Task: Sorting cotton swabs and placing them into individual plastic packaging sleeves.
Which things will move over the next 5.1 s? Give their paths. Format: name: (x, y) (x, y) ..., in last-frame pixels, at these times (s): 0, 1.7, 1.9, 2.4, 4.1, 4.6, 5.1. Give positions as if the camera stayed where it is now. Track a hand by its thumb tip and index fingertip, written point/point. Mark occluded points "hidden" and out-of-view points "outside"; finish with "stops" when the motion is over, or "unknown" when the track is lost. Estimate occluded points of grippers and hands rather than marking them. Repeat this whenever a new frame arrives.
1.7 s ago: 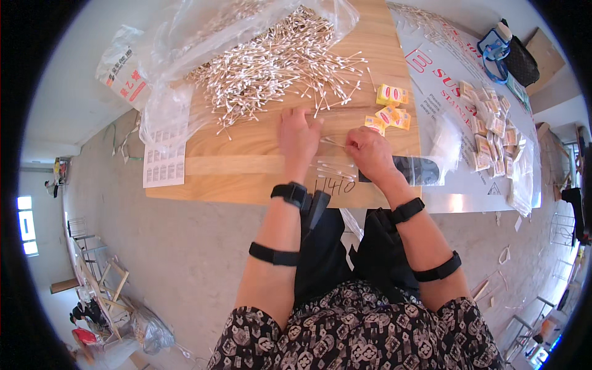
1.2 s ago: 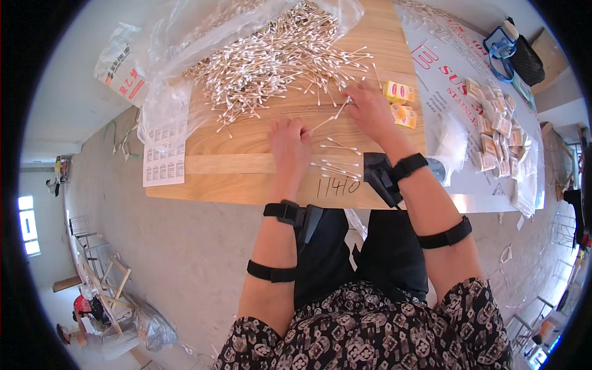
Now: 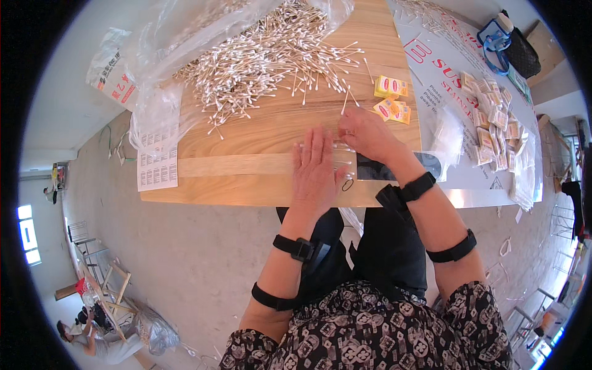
bunch of cotton swabs: (335, 161) (341, 161) (347, 158) (344, 164) (337, 161) (356, 165) (358, 164)
left hand: (343, 165)/(327, 132) (359, 181)/(337, 144) (362, 181)/(339, 143) (355, 181)/(330, 146) (302, 145)/(294, 128) (325, 139)/(333, 125) (348, 182)/(344, 149)
right hand: (345, 133)/(349, 132) (401, 37)/(398, 48) (369, 72)/(372, 71) (340, 141)/(341, 134) (378, 146)/(368, 132) (393, 147)/(379, 132) (372, 188)/(376, 185)

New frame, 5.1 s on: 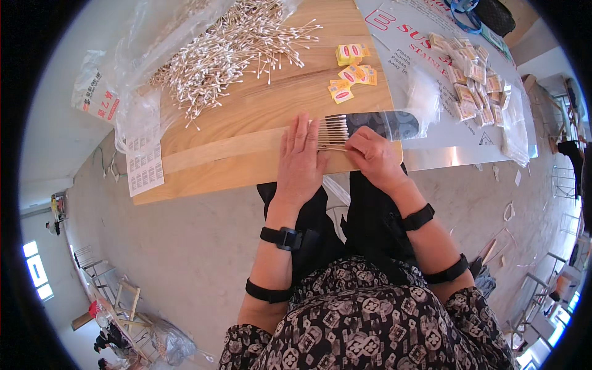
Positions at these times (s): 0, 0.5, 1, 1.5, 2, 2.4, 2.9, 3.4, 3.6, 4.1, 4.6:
bunch of cotton swabs: (330, 133) (333, 134) (334, 136) (335, 138) (334, 138) (334, 138) (341, 135) (360, 129) (364, 130) (371, 126) (373, 125)
left hand: (323, 152)/(313, 120) (338, 161)/(323, 123) (306, 120)/(302, 107) (338, 163)/(326, 125) (339, 164)/(326, 126) (340, 166)/(326, 127) (346, 165)/(328, 128) (365, 158)/(351, 121) (367, 160)/(358, 121) (372, 148)/(363, 114) (372, 141)/(362, 114)
right hand: (348, 154)/(352, 151) (348, 141)/(354, 132) (357, 118)/(352, 106) (353, 152)/(344, 130) (351, 153)/(343, 131) (352, 153)/(343, 130) (355, 167)/(359, 126) (387, 131)/(393, 129) stops

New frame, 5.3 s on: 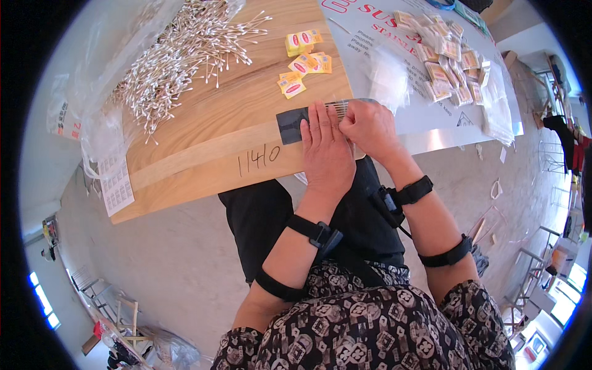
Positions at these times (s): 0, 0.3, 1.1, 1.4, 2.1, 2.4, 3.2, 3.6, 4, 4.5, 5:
clear plastic sleeve: (359, 105) (366, 116) (361, 117) (360, 115) (358, 116) (356, 115) (356, 117) (362, 116) (353, 118) stops
left hand: (346, 138)/(329, 108) (312, 124)/(292, 100) (315, 117)/(302, 100) (306, 112)/(294, 96) (329, 115)/(304, 93) (344, 147)/(328, 108) (319, 106)/(308, 85) (324, 136)/(319, 105) (323, 131)/(310, 102) (316, 118)/(303, 96) (316, 109)/(309, 92)
right hand: (348, 117)/(353, 118) (379, 107)/(388, 104) (358, 121)/(365, 128) (364, 112)/(362, 117) (366, 104)/(358, 111) (366, 102)/(358, 108) (360, 107)/(356, 108) (369, 132)/(364, 98) (358, 134)/(347, 104) (374, 104)/(367, 109) (362, 101)/(361, 104)

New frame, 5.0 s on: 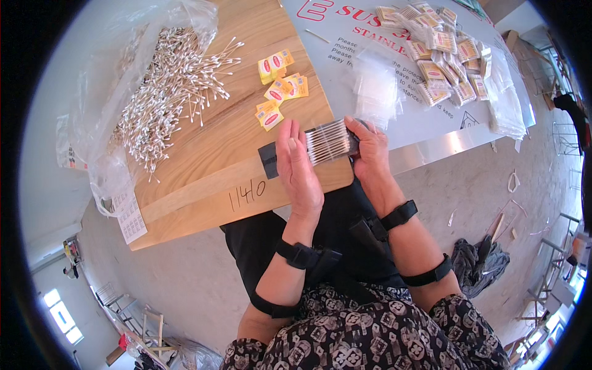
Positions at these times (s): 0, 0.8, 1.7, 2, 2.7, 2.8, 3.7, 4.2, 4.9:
clear plastic sleeve: (342, 137) (343, 138) (347, 136) (350, 137) (345, 137) (346, 138) (361, 135) (348, 136) (348, 136)
yellow paper label: (269, 117) (271, 115) (312, 160) (312, 150) (327, 142) stops
bunch of cotton swabs: hidden hidden hidden hidden hidden hidden (206, 95) (205, 84) (208, 131)
left hand: (290, 141)/(287, 119) (273, 122)/(257, 115) (303, 155)/(304, 167) (299, 146)/(298, 155) (313, 133)/(309, 140) (314, 135)/(311, 139) (235, 124)/(228, 115) (224, 94)/(215, 90) (229, 162)/(219, 150)
right hand: (347, 117)/(347, 120) (352, 123)/(350, 126) (363, 142)/(361, 146) (373, 125)/(369, 131) (349, 124)/(351, 129) (348, 125)/(352, 130) (394, 123)/(396, 120) (308, 156)/(308, 154) (255, 142)/(265, 135)

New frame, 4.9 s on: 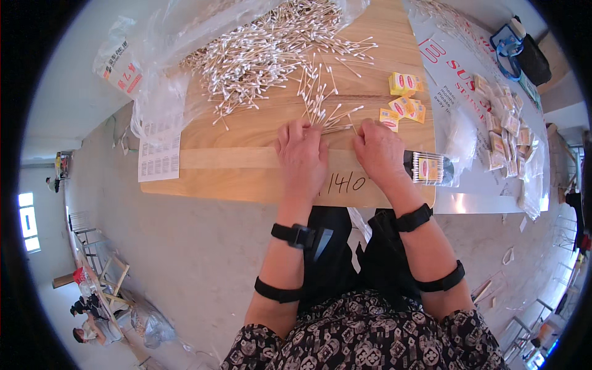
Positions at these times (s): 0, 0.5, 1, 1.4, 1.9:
left hand: (322, 145)/(320, 129) (319, 146)/(320, 138) (299, 147)/(306, 136) (309, 141)/(311, 134) (322, 153)/(327, 149)
right hand: (355, 139)/(366, 137) (357, 165)/(361, 163) (356, 155)/(354, 148) (355, 161)/(354, 149) (355, 152)/(357, 143)

